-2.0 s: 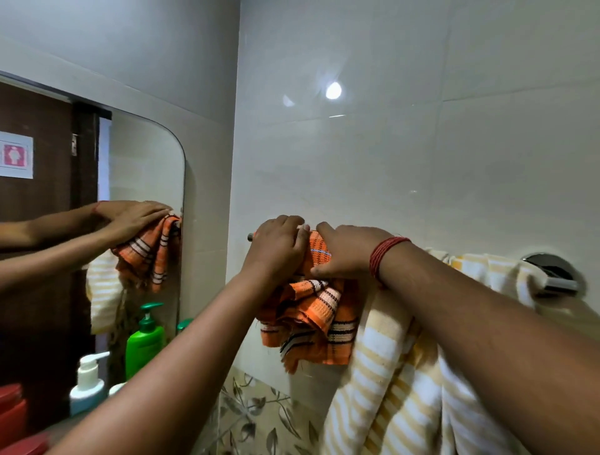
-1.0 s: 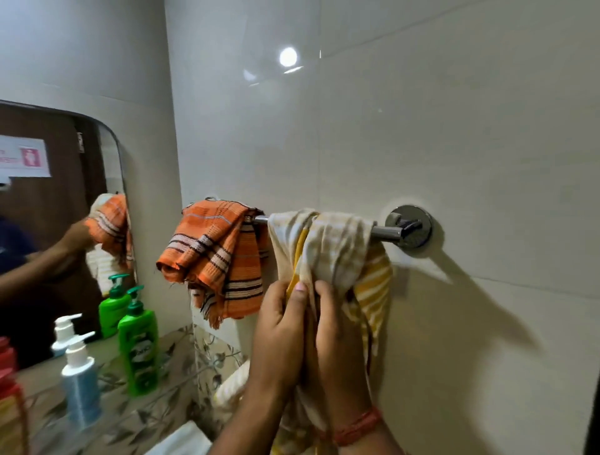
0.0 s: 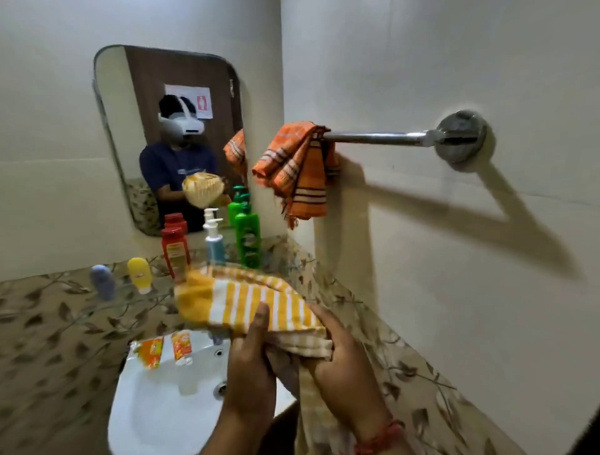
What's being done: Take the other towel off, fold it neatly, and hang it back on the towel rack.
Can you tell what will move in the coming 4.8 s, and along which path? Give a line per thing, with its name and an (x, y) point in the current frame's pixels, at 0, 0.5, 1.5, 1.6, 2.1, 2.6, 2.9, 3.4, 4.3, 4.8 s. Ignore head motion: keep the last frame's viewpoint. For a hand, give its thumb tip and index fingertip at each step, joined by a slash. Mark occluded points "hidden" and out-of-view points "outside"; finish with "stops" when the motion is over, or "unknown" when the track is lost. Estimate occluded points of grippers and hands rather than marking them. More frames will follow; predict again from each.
yellow and white striped towel: (277, 319) (233, 365) (188, 384) (189, 378) (200, 362) (193, 363) (192, 347) (172, 365) (183, 356) (186, 353)
left hand: (269, 305)/(272, 296) (201, 321)/(236, 325) (151, 307)/(162, 302) (158, 295)/(165, 294) (147, 309)/(156, 309) (163, 281)/(164, 285) (93, 323)/(119, 298) (130, 292)/(129, 295) (125, 309)/(116, 313) (112, 306)/(108, 314)
right hand: (298, 341)/(300, 302) (205, 377)/(226, 317) (155, 304)/(159, 323) (162, 292)/(166, 306) (186, 265)/(181, 267) (177, 276)/(175, 279) (198, 234)/(198, 235) (165, 263)/(169, 270) (188, 262)/(183, 256) (184, 267)/(184, 271)

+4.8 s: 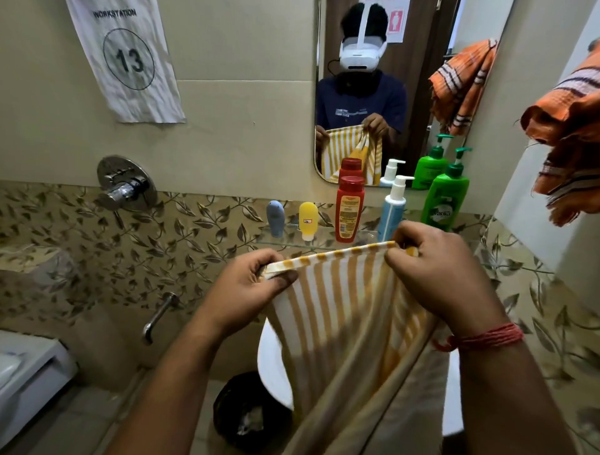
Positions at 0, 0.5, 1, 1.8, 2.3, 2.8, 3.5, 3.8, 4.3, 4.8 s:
yellow and white striped towel: (356, 349) (336, 349) (342, 356) (337, 342) (339, 357) (328, 351) (334, 347) (331, 366) (316, 365) (310, 373)
left hand: (297, 271)/(291, 278) (281, 224)/(286, 217) (337, 250)/(338, 260) (320, 254)/(319, 221) (344, 266)/(341, 268) (318, 229)/(317, 246) (277, 225)/(282, 230) (351, 264)/(353, 265) (338, 270)/(343, 239) (314, 247)/(333, 247)
right hand: (386, 248)/(386, 253) (354, 241)/(358, 238) (335, 259)/(340, 260) (354, 235)/(346, 251) (345, 258)/(344, 272) (349, 252)/(351, 269) (375, 250)/(383, 269) (342, 253)/(350, 271) (344, 268)/(344, 279) (331, 277)/(332, 261)

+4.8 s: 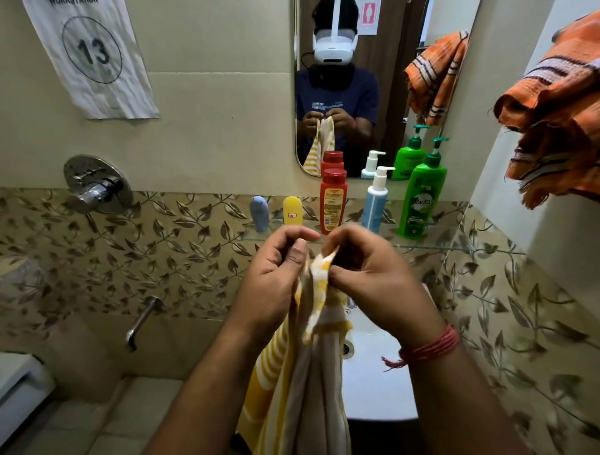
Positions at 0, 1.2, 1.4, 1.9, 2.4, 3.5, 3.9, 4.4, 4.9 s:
yellow and white striped towel: (305, 366) (315, 370) (314, 375) (311, 410) outside outside outside outside outside
left hand: (302, 240)/(321, 239) (305, 263)/(302, 245) (309, 274)/(307, 246) (312, 284)/(316, 264) (298, 322)/(319, 315) (280, 329)/(304, 314) (286, 325)/(311, 312) (270, 314)/(293, 300) (234, 304)/(247, 291)
right hand: (320, 269)/(321, 253) (331, 258)/(327, 259) (323, 254)/(325, 255) (323, 270)/(329, 265) (304, 355)/(294, 317) (312, 385)/(326, 376) (316, 353)/(315, 351) (297, 382)/(279, 385) (326, 351)/(335, 355)

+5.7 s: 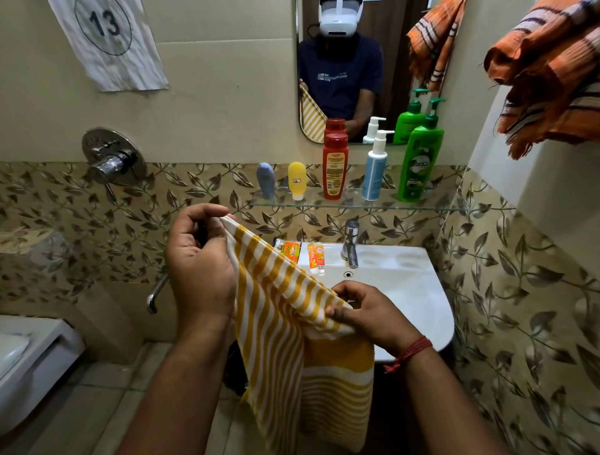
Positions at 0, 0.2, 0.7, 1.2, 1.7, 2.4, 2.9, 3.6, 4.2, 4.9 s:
yellow and white striped towel: (300, 342) (297, 341) (276, 335) (269, 322) (274, 311) (261, 315) (251, 314) (254, 312) (260, 305) (287, 311)
left hand: (212, 227)/(222, 210) (211, 221)/(220, 204) (231, 211)/(247, 196) (213, 208)/(226, 194) (174, 232)/(172, 206) (247, 196)/(266, 194) (237, 190)/(255, 186) (240, 177)/(257, 169) (194, 188)/(201, 170) (175, 219)/(184, 203)
right hand: (323, 309)/(326, 301) (321, 310)/(322, 312) (289, 311)/(281, 308) (292, 279)/(294, 281) (308, 285)/(312, 277) (280, 301)/(274, 298) (259, 289)/(252, 284) (257, 309)/(252, 311) (306, 297)/(303, 308) (326, 258)/(322, 258)

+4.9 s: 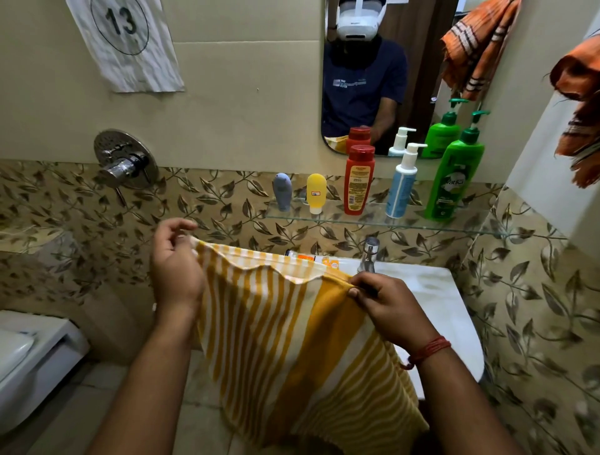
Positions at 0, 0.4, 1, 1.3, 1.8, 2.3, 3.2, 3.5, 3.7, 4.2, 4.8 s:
yellow and white striped towel: (305, 352) (327, 370) (336, 357) (329, 350) (322, 341) (324, 348) (308, 346) (303, 352) (305, 347) (305, 345) (316, 349)
left hand: (184, 239)/(194, 222) (340, 280)/(337, 265) (296, 251)/(300, 249) (277, 241)/(283, 238) (279, 237)/(287, 231) (274, 236)/(282, 231) (286, 233)/(295, 228) (298, 234)/(306, 230) (286, 231)/(297, 226) (282, 225)/(291, 220) (269, 234)/(269, 228)
right hand: (350, 288)/(345, 287) (326, 283)/(326, 268) (349, 297)/(350, 287) (354, 292)/(357, 290) (358, 272)/(353, 280) (332, 289)/(324, 268) (330, 292)/(324, 288) (321, 285)/(317, 270) (336, 282)/(331, 279) (325, 296)/(327, 307) (360, 289)/(358, 299)

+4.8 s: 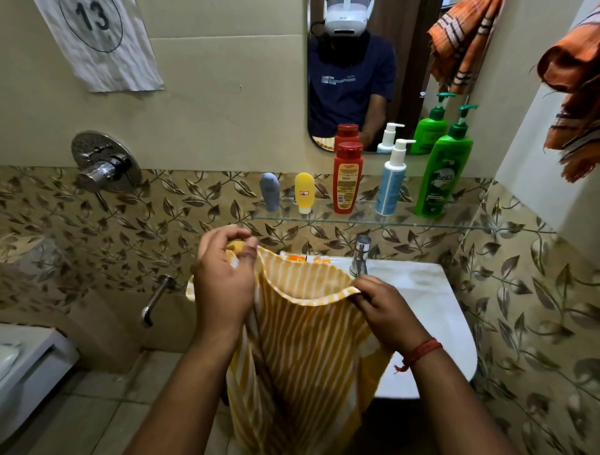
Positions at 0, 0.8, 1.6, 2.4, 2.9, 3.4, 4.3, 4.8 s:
yellow and white striped towel: (305, 356) (342, 379) (313, 372) (323, 377) (334, 383) (326, 396) (321, 380) (319, 374)
left hand: (252, 238)/(252, 232) (341, 306)/(334, 304) (317, 281)/(315, 290) (309, 281)/(302, 291) (248, 245)/(245, 249) (294, 248)/(305, 258) (312, 266)/(320, 256) (260, 249)/(265, 241)
right hand: (350, 291)/(348, 301) (334, 299)/(342, 304) (355, 282)/(371, 303) (376, 286)/(397, 303) (423, 250)/(423, 245) (335, 302)/(324, 294) (319, 268)/(326, 268) (323, 299)/(325, 310)

